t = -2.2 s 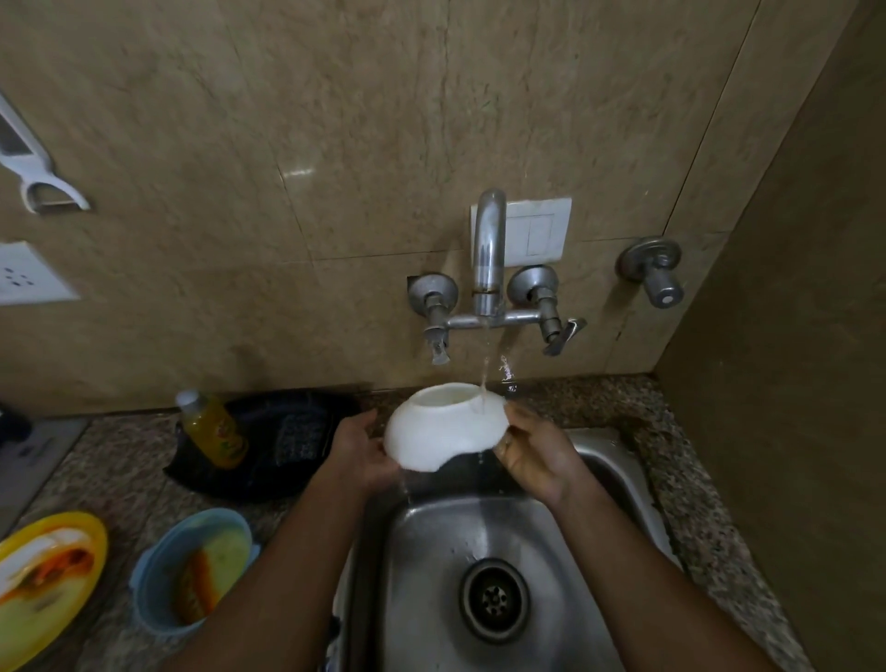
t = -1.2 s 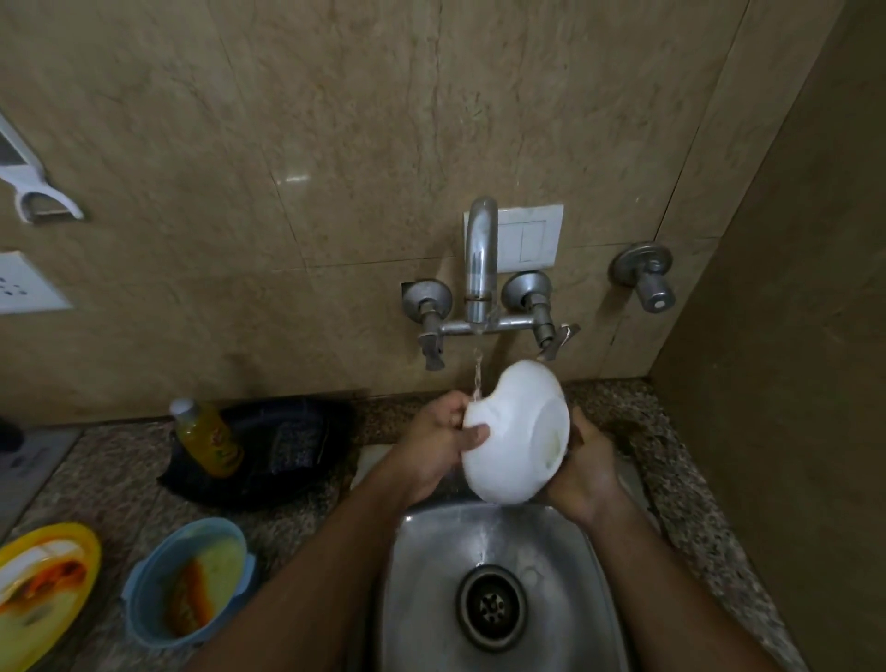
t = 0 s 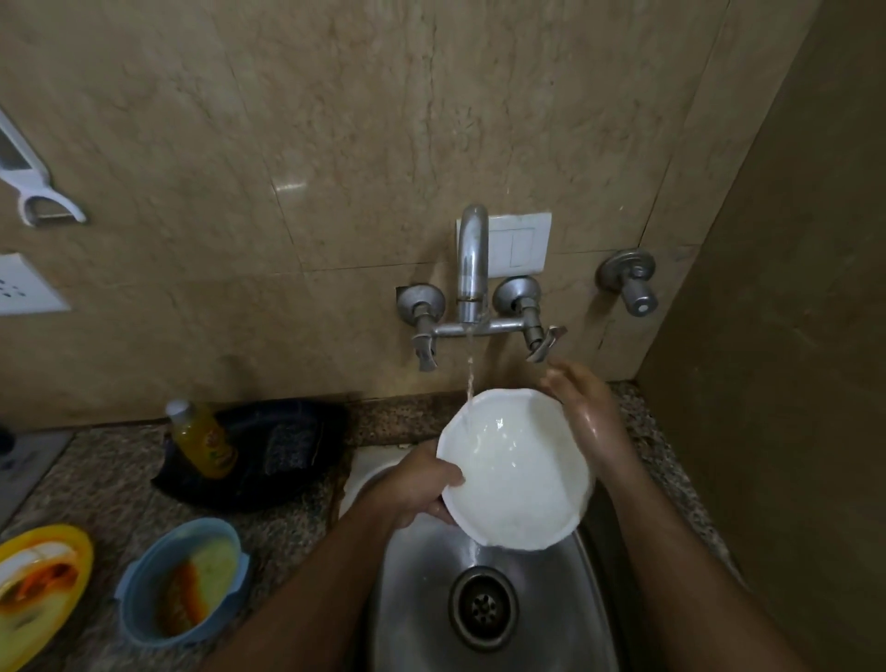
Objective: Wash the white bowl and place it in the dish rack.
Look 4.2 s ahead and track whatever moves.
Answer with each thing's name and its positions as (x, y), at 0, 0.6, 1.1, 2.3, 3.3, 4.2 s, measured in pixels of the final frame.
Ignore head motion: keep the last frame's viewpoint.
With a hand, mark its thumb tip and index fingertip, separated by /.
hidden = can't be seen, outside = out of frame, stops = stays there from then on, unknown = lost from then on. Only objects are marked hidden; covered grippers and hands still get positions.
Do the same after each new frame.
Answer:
white bowl: (514, 468) (486, 445) (455, 507) (448, 532) (447, 523) outside
left hand: (463, 479)/(473, 452) (436, 455)/(445, 418) (406, 463)/(432, 444) (381, 502)/(390, 481) (372, 494)/(381, 475) outside
right hand: (548, 371)/(540, 363) (530, 341)/(536, 361) (499, 473)/(498, 447) (517, 491)/(508, 471) (517, 490)/(508, 470) (25, 495)/(33, 486)

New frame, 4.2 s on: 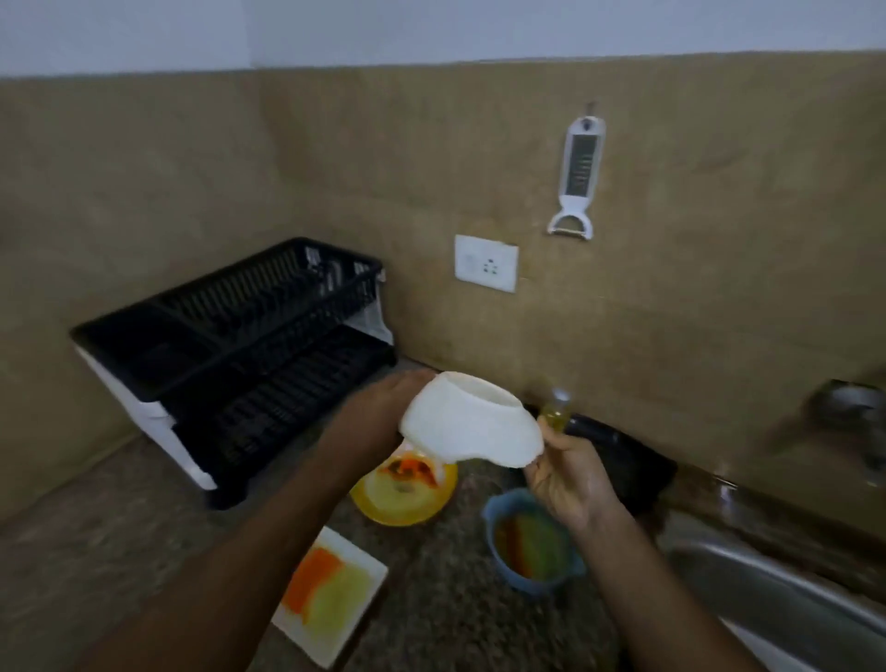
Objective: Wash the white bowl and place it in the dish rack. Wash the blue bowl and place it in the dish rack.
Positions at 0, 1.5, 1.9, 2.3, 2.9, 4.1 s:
white bowl: (471, 420) (330, 386) (328, 369) (338, 359) stops
blue plastic bowl: (533, 540) (533, 540) (533, 540) (533, 540) (528, 538) (865, 610)
left hand: (422, 415)/(431, 376) (295, 321)/(292, 299) (297, 322)/(294, 308) (314, 348)/(316, 345) (496, 514)/(485, 497) (850, 540)/(863, 556)
right hand: (528, 420)/(511, 413) (315, 374)/(350, 350) (323, 369)/(329, 360) (395, 401)/(386, 399) (567, 538)/(574, 534) outside

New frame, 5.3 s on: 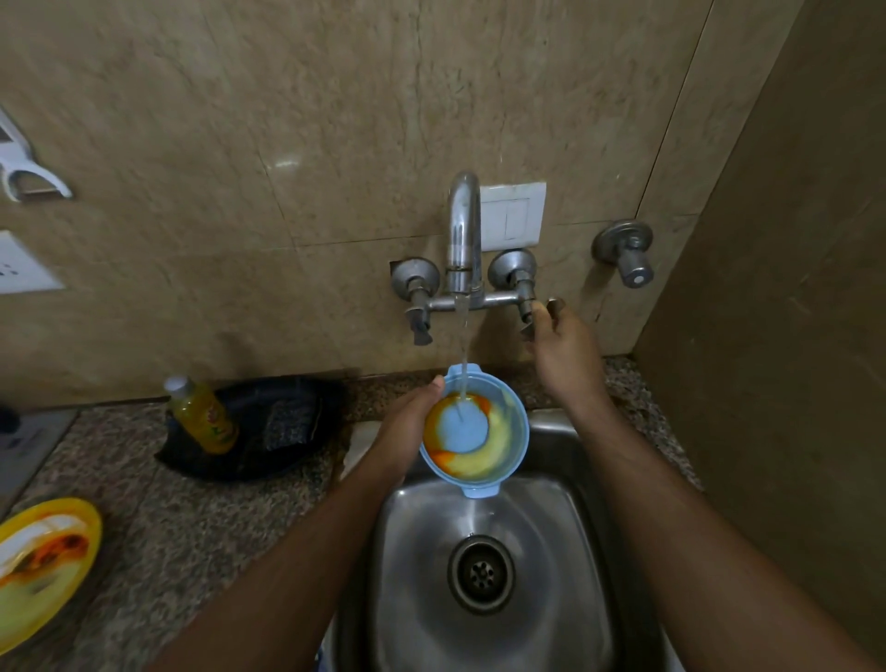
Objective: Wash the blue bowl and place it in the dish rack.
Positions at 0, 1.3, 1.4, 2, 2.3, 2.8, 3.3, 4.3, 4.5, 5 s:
blue plastic bowl: (473, 431) (458, 439) (457, 437) (457, 425) (450, 419) (474, 413) (483, 406) (437, 399) (428, 403) (484, 431)
left hand: (445, 375)/(460, 389) (454, 399)/(451, 385) (450, 403)/(449, 381) (451, 406)/(450, 379) (441, 395)/(442, 372) (461, 373)/(471, 388) (485, 371)/(489, 362) (446, 414)/(436, 377) (434, 409)/(425, 377) (466, 373)/(478, 393)
right hand: (537, 300)/(527, 319) (465, 455)/(447, 433) (469, 448)/(458, 422) (457, 497)/(447, 445) (459, 481)/(448, 438) (465, 472)/(454, 428) (445, 490)/(436, 421) (494, 445)/(485, 447) (488, 442)/(480, 445) (512, 427)/(519, 416)

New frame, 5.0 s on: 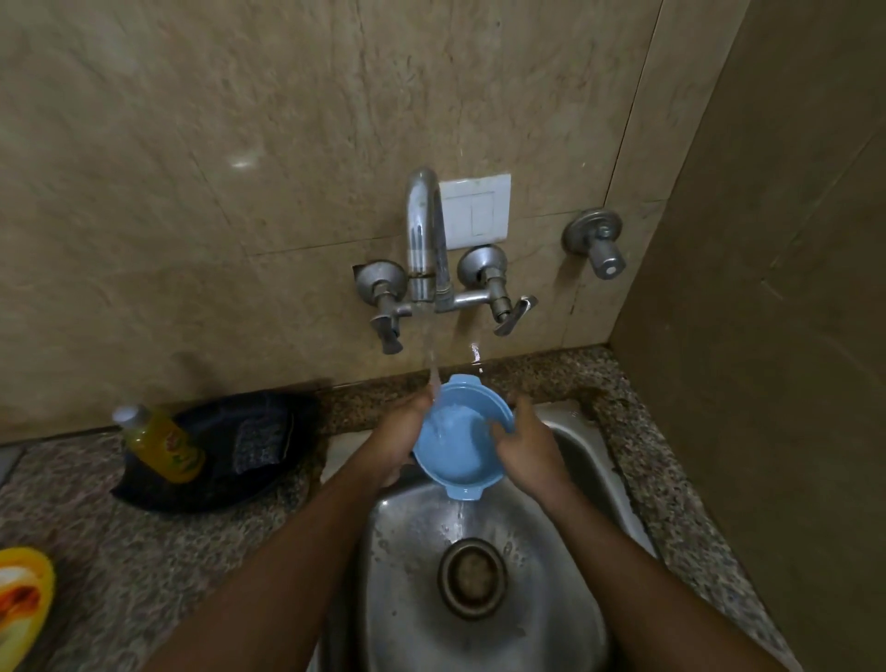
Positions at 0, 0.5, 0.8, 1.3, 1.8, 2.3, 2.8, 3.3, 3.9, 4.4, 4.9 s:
blue plastic bowl: (464, 436) (453, 437) (466, 442) (453, 434) (452, 432) (450, 429) (452, 432) (462, 423) (452, 428) (455, 436) (450, 417)
left hand: (441, 378)/(455, 397) (427, 398)/(442, 405) (447, 401)/(459, 415) (424, 397)/(447, 407) (430, 394)/(452, 405) (429, 387)/(446, 400) (436, 394)/(445, 394) (446, 391)/(453, 383) (433, 393)/(443, 384) (447, 401)/(457, 384) (434, 386)/(444, 373)
right hand: (493, 430)/(499, 418) (486, 438)/(484, 408) (429, 463)/(425, 456) (402, 477)/(406, 440) (423, 504)/(412, 435) (439, 498)/(405, 429) (437, 491)/(439, 405) (436, 476)/(456, 405) (442, 482)/(414, 413) (440, 497)/(427, 441) (425, 503)/(409, 444)

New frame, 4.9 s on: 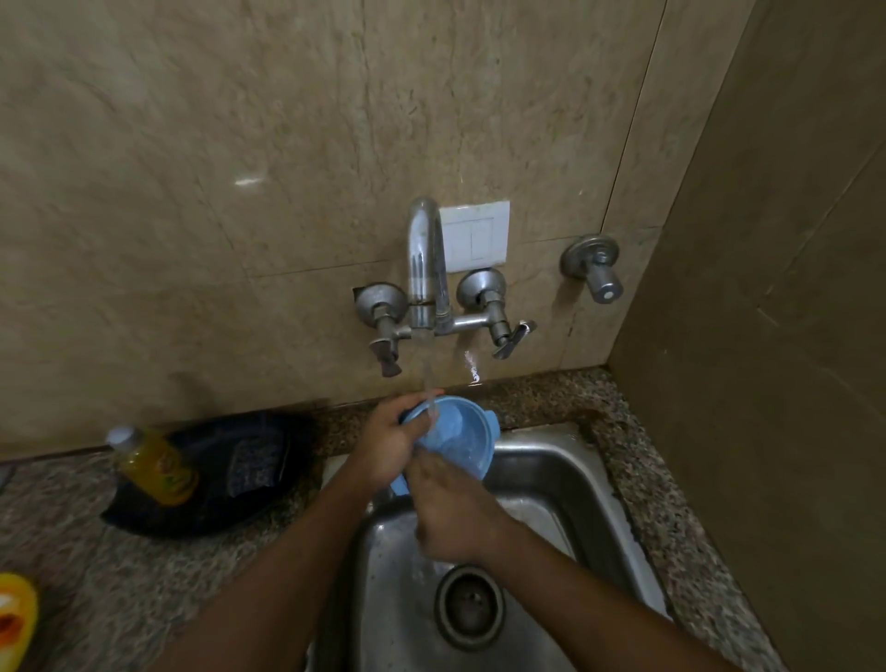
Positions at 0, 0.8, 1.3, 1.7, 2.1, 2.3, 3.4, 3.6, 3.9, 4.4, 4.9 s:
blue plastic bowl: (448, 441) (435, 463) (441, 467) (427, 464) (431, 468) (443, 444) (424, 484) (424, 482) (429, 454) (432, 482) (432, 487)
left hand: (433, 409)/(443, 396) (433, 439)/(424, 409) (436, 436)/(440, 424) (422, 419)/(432, 431) (422, 419)/(433, 429) (437, 444)/(417, 411) (418, 444)/(429, 431) (427, 442)/(434, 441) (421, 418)/(394, 403) (417, 449)/(433, 450) (419, 459)/(432, 435)
right hand: (423, 529)/(407, 468) (437, 517)/(420, 498) (389, 510)/(381, 477) (423, 526)/(402, 496) (437, 537)/(425, 518) (428, 511)/(421, 492) (436, 542)/(420, 514) (434, 566)/(414, 528) (451, 531)/(437, 511) (434, 553)/(423, 500) (452, 534)/(431, 499)

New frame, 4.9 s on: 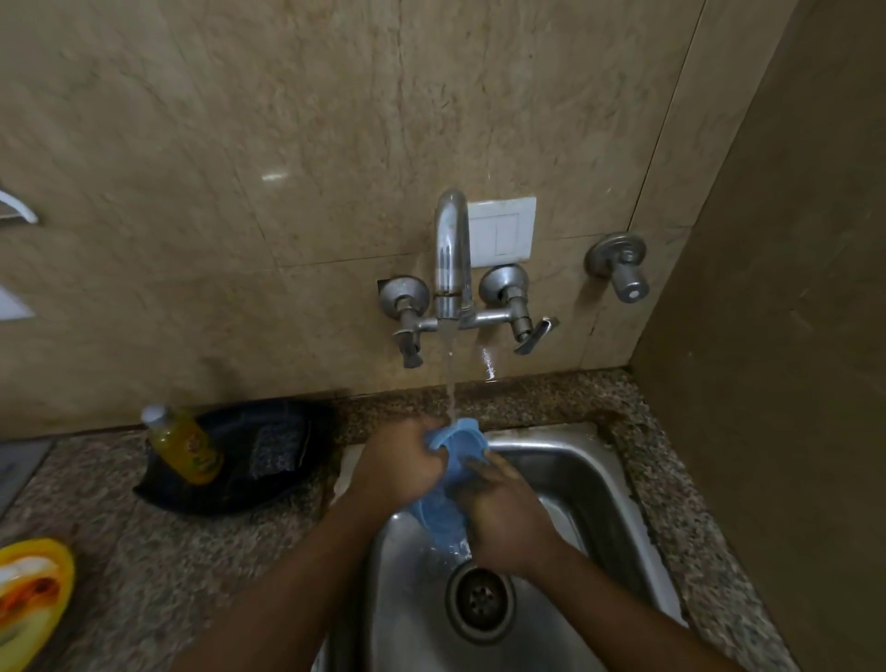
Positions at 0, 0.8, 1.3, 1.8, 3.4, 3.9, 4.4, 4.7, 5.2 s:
blue plastic bowl: (448, 478) (478, 500) (471, 489) (475, 463) (469, 453) (455, 466) (431, 445) (440, 437) (449, 434)
left hand: (437, 450)/(450, 427) (437, 524)/(445, 450) (442, 486)/(447, 449) (445, 476)/(457, 421) (452, 450)/(472, 445) (426, 413)/(440, 430) (401, 410)/(421, 418) (406, 412)/(429, 422) (405, 404)/(425, 416)
right hand: (466, 526)/(447, 491) (498, 525)/(497, 466) (495, 495)/(486, 491) (509, 463)/(492, 451) (482, 505)/(497, 447) (461, 415)/(452, 406) (434, 434)/(451, 380) (431, 441)/(444, 383) (432, 455)/(434, 398)

